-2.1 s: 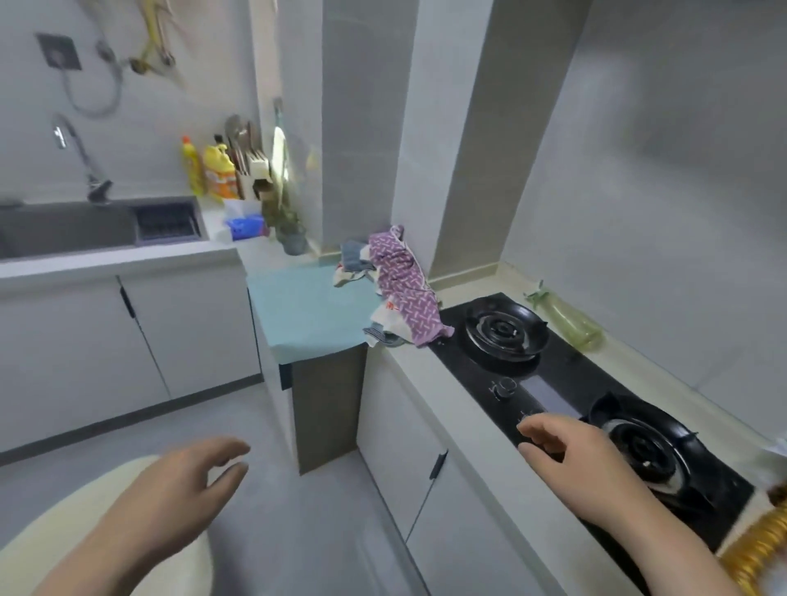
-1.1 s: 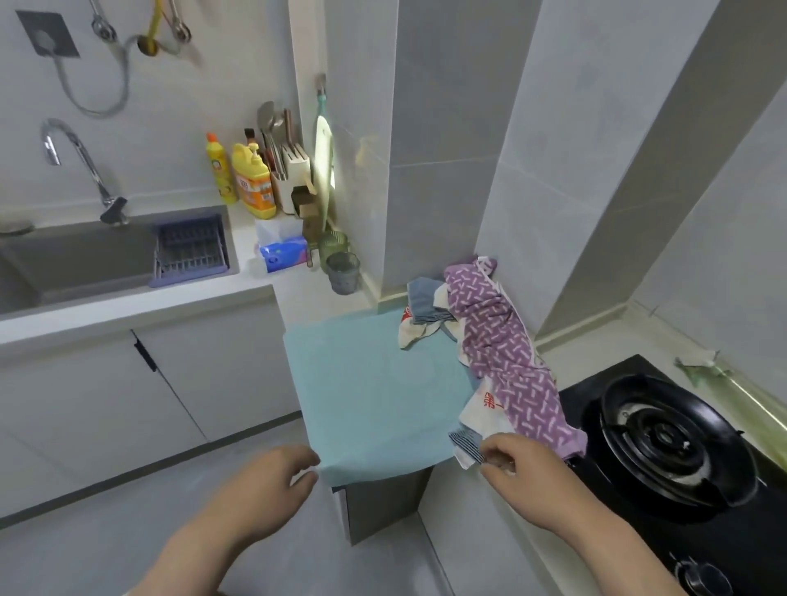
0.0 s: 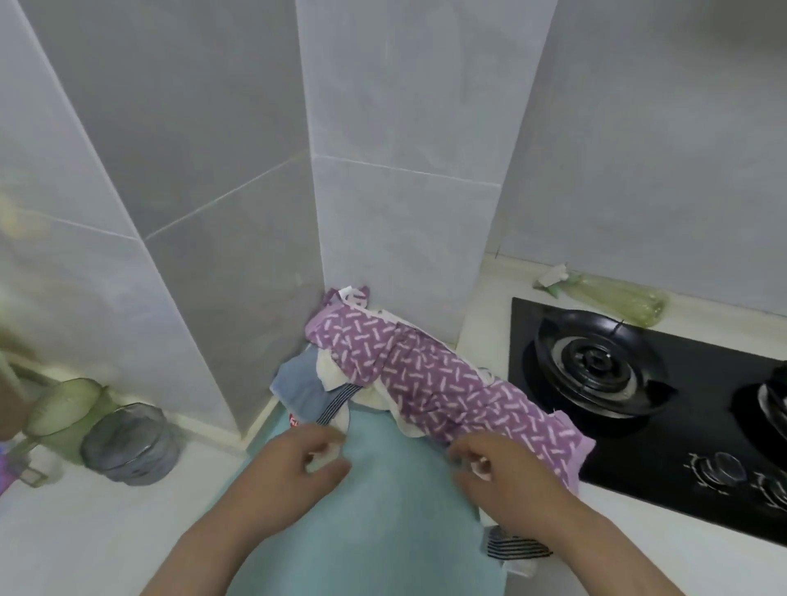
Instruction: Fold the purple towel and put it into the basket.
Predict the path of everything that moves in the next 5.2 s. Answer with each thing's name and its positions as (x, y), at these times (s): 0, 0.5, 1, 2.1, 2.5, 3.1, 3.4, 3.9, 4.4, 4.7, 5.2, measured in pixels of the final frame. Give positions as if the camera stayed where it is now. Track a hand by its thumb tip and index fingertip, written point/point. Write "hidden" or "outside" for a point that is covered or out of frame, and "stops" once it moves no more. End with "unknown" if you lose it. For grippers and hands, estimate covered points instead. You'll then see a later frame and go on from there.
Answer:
purple patterned towel: (437, 385) (436, 381) (434, 384) (375, 571) outside (381, 582) (398, 581) (374, 561) (375, 554) outside outside
left hand: (351, 458)/(352, 442) (403, 388)/(397, 349) (374, 353)/(376, 354) (317, 464)/(326, 437) outside outside (315, 592)/outside (141, 488)/(154, 460) outside outside unknown
right hand: (452, 469)/(443, 451) (433, 410)/(445, 374) (443, 431)/(451, 430) outside outside outside outside/(443, 565) (587, 509)/(577, 474) (734, 517)/(744, 448) outside outside

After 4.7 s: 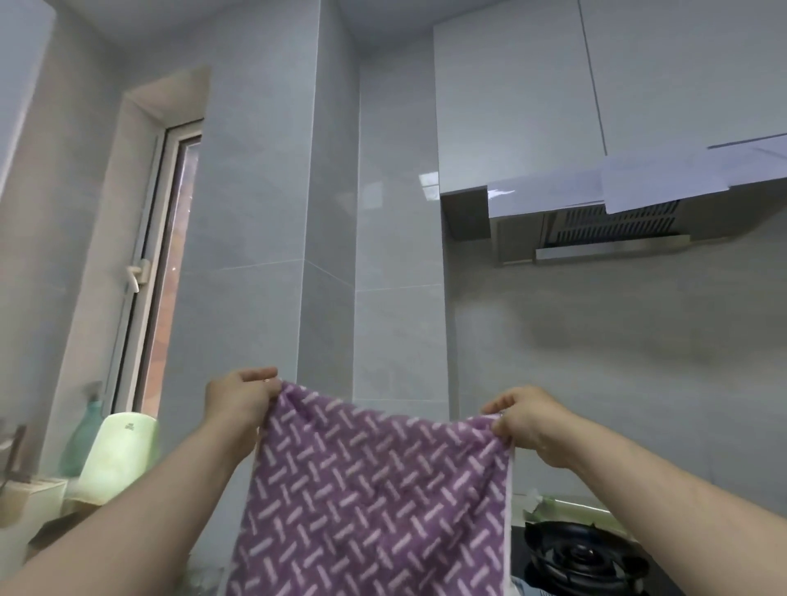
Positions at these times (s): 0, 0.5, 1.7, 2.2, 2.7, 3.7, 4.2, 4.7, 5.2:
purple patterned towel: (375, 510) (382, 484) (377, 586) outside outside outside outside outside outside
left hand: (277, 384)/(277, 374) (256, 366)/(256, 383) (272, 500)/(281, 505) (318, 580)/(325, 553) outside outside outside outside outside
right hand: (496, 429)/(483, 419) (510, 386)/(509, 396) (474, 498)/(474, 494) (465, 560)/(471, 553) outside outside outside outside outside

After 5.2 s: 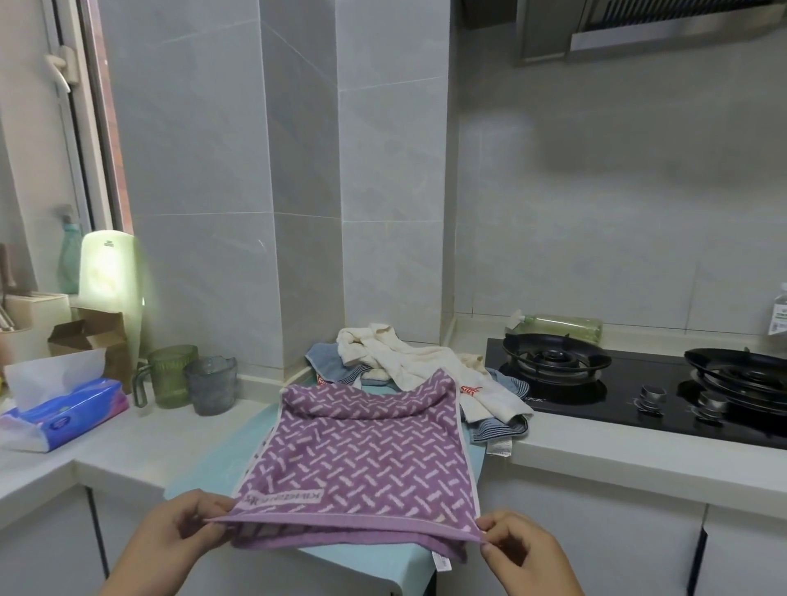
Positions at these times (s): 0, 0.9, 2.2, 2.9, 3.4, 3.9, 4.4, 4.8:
purple patterned towel: (363, 465) (362, 474) (360, 353) (363, 361) (364, 424) (365, 435) (366, 437) (360, 442)
left hand: (221, 534)/(223, 535) (241, 529)/(229, 536) (239, 247)/(240, 245) (267, 264)/(266, 267) (266, 377)/(267, 383) (251, 466)/(258, 462) (258, 469)/(256, 458) (275, 399)/(276, 408)
right hand: (483, 553)/(486, 559) (475, 525)/(478, 542) (479, 249)/(477, 242) (471, 262)/(471, 250) (455, 367)/(451, 360) (479, 467)/(466, 459) (487, 463)/(491, 459) (413, 406)/(420, 410)

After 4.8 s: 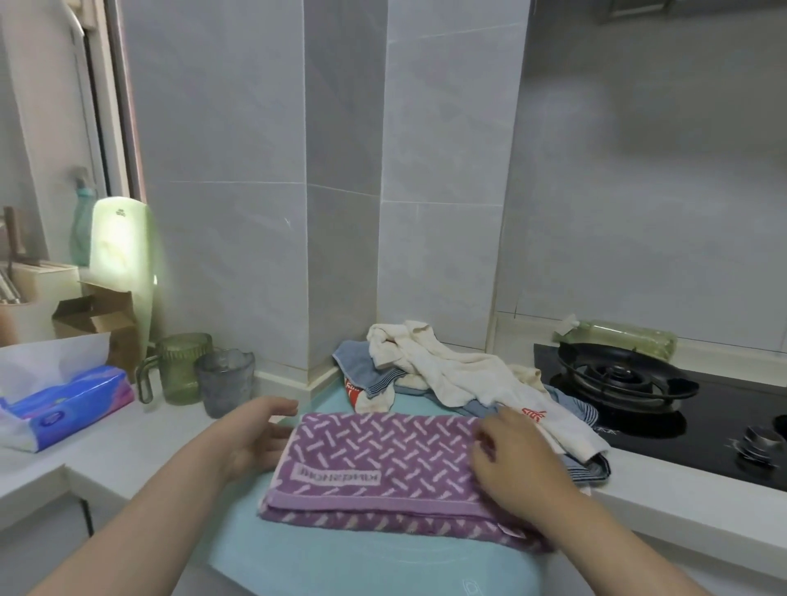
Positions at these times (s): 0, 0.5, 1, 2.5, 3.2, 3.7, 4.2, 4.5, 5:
left hand: (298, 411)/(298, 421) (311, 388)/(321, 414) (285, 387)/(296, 394) (295, 464)/(286, 477) (268, 465)/(276, 472) (298, 465)/(290, 468) (313, 420)/(307, 432) (307, 414)/(298, 429) (310, 410)/(305, 428)
right hand: (469, 437)/(476, 442) (393, 497)/(390, 459) (395, 499)/(393, 460) (539, 509)/(545, 518) (537, 503)/(520, 498) (544, 516)/(555, 506) (499, 423)/(507, 436) (513, 445)/(503, 433) (509, 438)/(502, 447)

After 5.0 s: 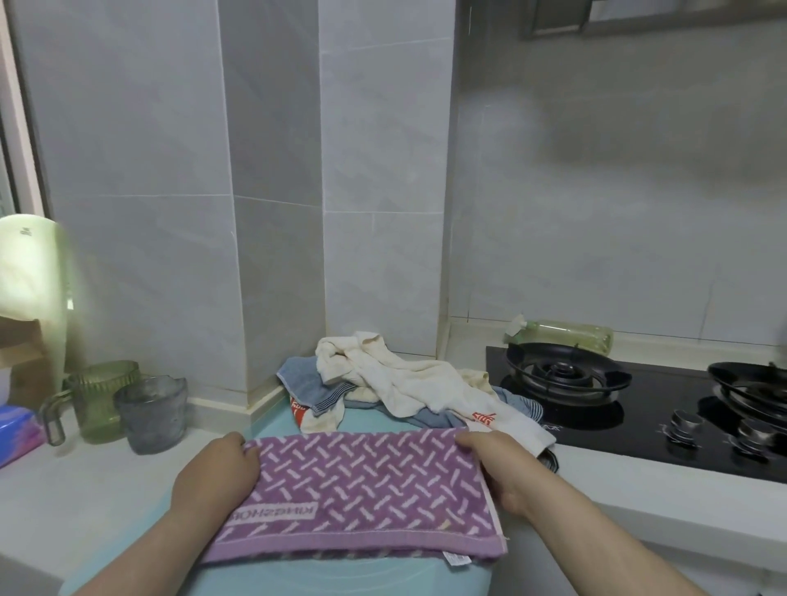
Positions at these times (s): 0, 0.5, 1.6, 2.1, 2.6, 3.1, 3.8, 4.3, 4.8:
purple patterned towel: (360, 494) (358, 491) (353, 470) (334, 520) (342, 524) (368, 521) (313, 535) (305, 527) (279, 532)
left hand: (249, 435)/(244, 455) (247, 436)/(245, 453) (238, 408)/(241, 409) (216, 464)/(201, 476) (364, 578)/(346, 473) (404, 569)/(378, 478) (271, 477)/(273, 494) (280, 478)/(301, 445) (233, 503)/(259, 461)
right hand: (455, 445)/(450, 455) (471, 453)/(454, 421) (465, 399)/(465, 403) (448, 455)/(443, 445) (450, 487)/(438, 472) (448, 437)/(444, 434) (337, 473)/(327, 459) (350, 486)/(346, 451) (308, 517)/(306, 476)

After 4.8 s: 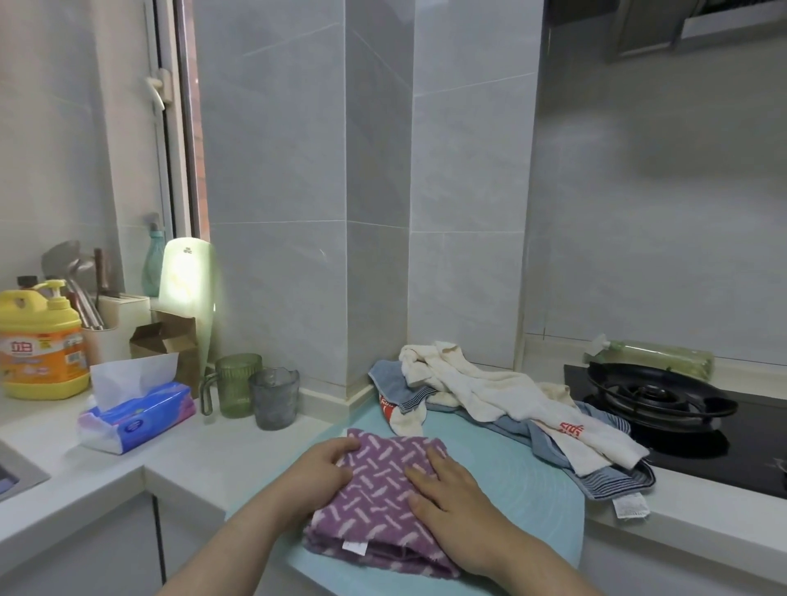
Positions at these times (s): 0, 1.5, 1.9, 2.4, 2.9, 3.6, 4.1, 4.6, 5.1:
purple patterned towel: (382, 501) (405, 458) (422, 459) (441, 492) (444, 504) (444, 515) (444, 524) (453, 532) (449, 534)
left hand: (345, 473)/(362, 442) (379, 441)/(354, 378) (404, 453)/(396, 413) (398, 491)/(394, 486) (392, 505)/(400, 453) (377, 507)/(398, 463) (398, 553)/(383, 522) (451, 495)/(438, 464) (454, 537)/(436, 477)
right hand: (409, 490)/(404, 458) (419, 424)/(396, 373) (475, 407)/(476, 381) (483, 498)/(479, 487) (489, 513)/(477, 474) (494, 512)/(484, 493) (487, 564)/(487, 519) (499, 579)/(495, 553) (467, 473)/(474, 513)

